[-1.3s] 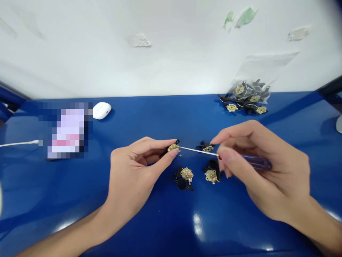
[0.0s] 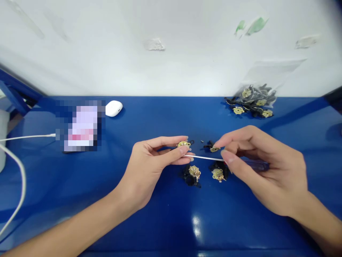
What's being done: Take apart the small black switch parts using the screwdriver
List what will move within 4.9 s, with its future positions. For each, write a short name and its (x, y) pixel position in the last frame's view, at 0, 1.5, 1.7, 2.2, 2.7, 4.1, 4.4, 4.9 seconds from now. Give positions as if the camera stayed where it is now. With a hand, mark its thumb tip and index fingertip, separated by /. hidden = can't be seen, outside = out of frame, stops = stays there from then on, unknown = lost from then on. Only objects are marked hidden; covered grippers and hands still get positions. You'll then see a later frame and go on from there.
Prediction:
red-handled screwdriver: (227, 161) (238, 128) (243, 130) (242, 144) (232, 149) (212, 153) (211, 154) (214, 153)
gold switch plate: (184, 145) (177, 139) (178, 138) stops
black switch housing: (186, 144) (181, 138) (182, 138) (185, 140) stops
left hand: (193, 145)/(189, 138) (186, 138)/(182, 133) (187, 138)/(183, 133) (190, 140)/(185, 136) stops
right hand: (221, 156)/(217, 150) (215, 128)/(220, 129) (218, 129)/(217, 129) (219, 138)/(203, 132) (214, 145)/(205, 150) (196, 150)/(193, 154) (195, 150)/(192, 154) (199, 151)/(195, 150)

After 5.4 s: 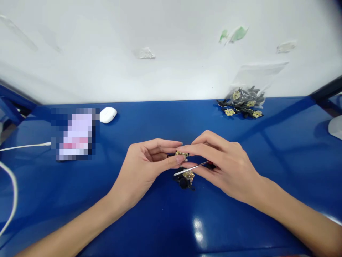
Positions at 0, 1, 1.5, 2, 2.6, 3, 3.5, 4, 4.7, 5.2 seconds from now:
red-handled screwdriver: (207, 163) (215, 153) (208, 156) (203, 158) (209, 166) (214, 167) (217, 170) (215, 169) (216, 169) (226, 172)
gold switch plate: (182, 153) (189, 147) (187, 147) (181, 148) (182, 149) (183, 151) stops
black switch housing: (178, 155) (165, 138) (163, 138) (164, 139) (164, 139) (164, 139) (165, 139) (164, 140) (165, 140) (168, 142)
left hand: (189, 157)/(184, 146) (163, 132)/(168, 135) (158, 131)/(166, 133) (159, 132)/(167, 133) (159, 133)/(167, 134) (160, 133)/(168, 134) (161, 134)/(168, 134) (160, 133)/(168, 134) (161, 134)/(168, 135) (163, 134)/(171, 136)
right hand: (189, 161)/(180, 152) (194, 152)/(188, 145) (192, 151)/(187, 145) (193, 151)/(186, 148) (199, 153)/(187, 124) (200, 154)/(189, 122) (202, 158)/(189, 122) (202, 155)/(186, 128) (206, 159)/(182, 133) (213, 156)/(185, 137)

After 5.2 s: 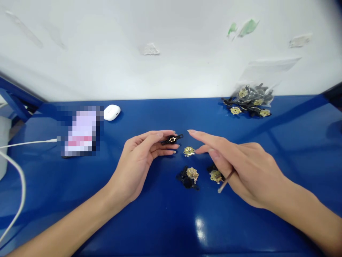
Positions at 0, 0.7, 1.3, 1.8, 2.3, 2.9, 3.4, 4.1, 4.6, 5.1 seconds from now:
red-handled screwdriver: (233, 172) (229, 169) (226, 171) (225, 171) (225, 166) (230, 156) (212, 152) (219, 156) (218, 161) (224, 160)
black switch housing: (172, 140) (191, 156) (189, 156) (188, 156) (187, 157) (177, 143) (173, 138) stops
left hand: (168, 131)/(176, 134) (198, 166)/(196, 154) (196, 163)/(200, 150) (192, 162)/(202, 153) (190, 162)/(201, 156) (180, 146)/(185, 137) (178, 143)/(180, 131) (180, 146)/(183, 134) stops
right hand: (219, 155)/(190, 135) (205, 155)/(194, 147) (202, 157)/(195, 153) (202, 156)/(198, 158) (202, 156)/(201, 161) (205, 150)/(204, 151) (199, 147)/(190, 150) (201, 147)/(190, 138) (205, 153)/(188, 128) (210, 149)/(189, 129)

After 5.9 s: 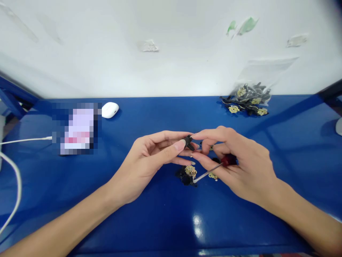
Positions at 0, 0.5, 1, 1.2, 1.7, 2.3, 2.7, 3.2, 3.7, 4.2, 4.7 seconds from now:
red-handled screwdriver: (223, 163) (227, 167) (224, 168) (222, 166) (221, 166) (223, 167) (224, 148) (204, 136) (201, 132) (201, 132) (208, 138)
black switch housing: (188, 143) (188, 153) (188, 151) (186, 150) (184, 149) (194, 149) (193, 135) (181, 139) (179, 142) (180, 143) hidden
left hand: (189, 144)/(197, 135) (191, 147)/(198, 143) (188, 145)/(200, 140) (188, 143)/(199, 139) (189, 139)/(200, 147) (187, 141)/(200, 154) (160, 129)/(164, 148) (156, 131)/(159, 143) (152, 130)/(156, 140) (154, 130)/(159, 138) (161, 127)/(181, 133)
right hand: (196, 152)/(192, 141) (198, 156)/(193, 155) (202, 151)/(191, 156) (202, 151)/(189, 150) (194, 158)/(183, 141) (198, 153)/(188, 144) (197, 141)/(196, 137) (186, 136)/(186, 139) (182, 136)/(180, 138) (182, 137)/(181, 139) (186, 135)/(176, 135)

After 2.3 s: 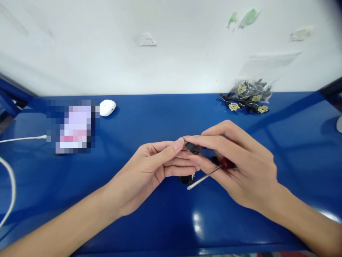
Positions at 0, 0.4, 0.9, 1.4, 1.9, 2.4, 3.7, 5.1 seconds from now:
red-handled screwdriver: (222, 166) (223, 146) (203, 134) (200, 130) (200, 130) (207, 136) (209, 146) (197, 150)
black switch housing: (192, 148) (192, 133) (180, 137) (178, 140) (178, 141) hidden (179, 140) (179, 140)
small black switch lever: hidden (154, 143) (148, 142) (148, 139) (150, 139) (159, 138) (179, 141) (178, 149)
left hand: (185, 140)/(198, 153) (158, 127)/(162, 147) (154, 129)/(156, 141) (150, 128)/(153, 138) (152, 128)/(157, 136) (158, 125)/(179, 131) (180, 136)/(187, 146) (161, 130)/(165, 143)
right hand: (197, 151)/(186, 142) (196, 139)/(194, 135) (185, 134)/(184, 137) (181, 134)/(179, 137) (181, 135)/(179, 138) (184, 133)/(174, 133) (184, 143)/(184, 145) (179, 152)/(179, 146)

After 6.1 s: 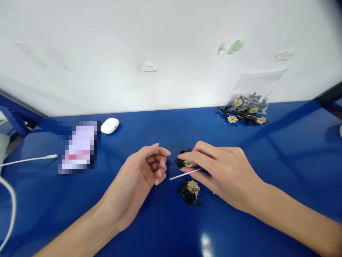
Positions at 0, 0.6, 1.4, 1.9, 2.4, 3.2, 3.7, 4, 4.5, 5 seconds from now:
red-handled screwdriver: (203, 168) (197, 183) (216, 155) (205, 161) (204, 159) (203, 183) (208, 161) (208, 160) (233, 146) (228, 151)
black and gold switch assembly: (212, 160) (212, 160) (212, 160) (212, 160) (212, 160) (212, 160) (212, 160) (212, 160) (210, 160) (205, 157)
left hand: (161, 143)/(168, 154) (169, 142)/(195, 161) (149, 137)/(169, 144) (153, 141)/(169, 148) (152, 141)/(168, 147) (168, 142)/(199, 157) (151, 136)/(171, 145) (152, 137)/(171, 146) (163, 142)/(177, 150) (183, 157)/(182, 154)
right hand: (185, 165)/(182, 160) (185, 170)/(178, 178) (196, 155)/(197, 160) (194, 158)/(192, 162) (193, 157)/(192, 160) (183, 173)/(182, 179) (192, 161)/(192, 164) (193, 158)/(191, 161) (207, 160)/(214, 154) (201, 157)/(202, 157)

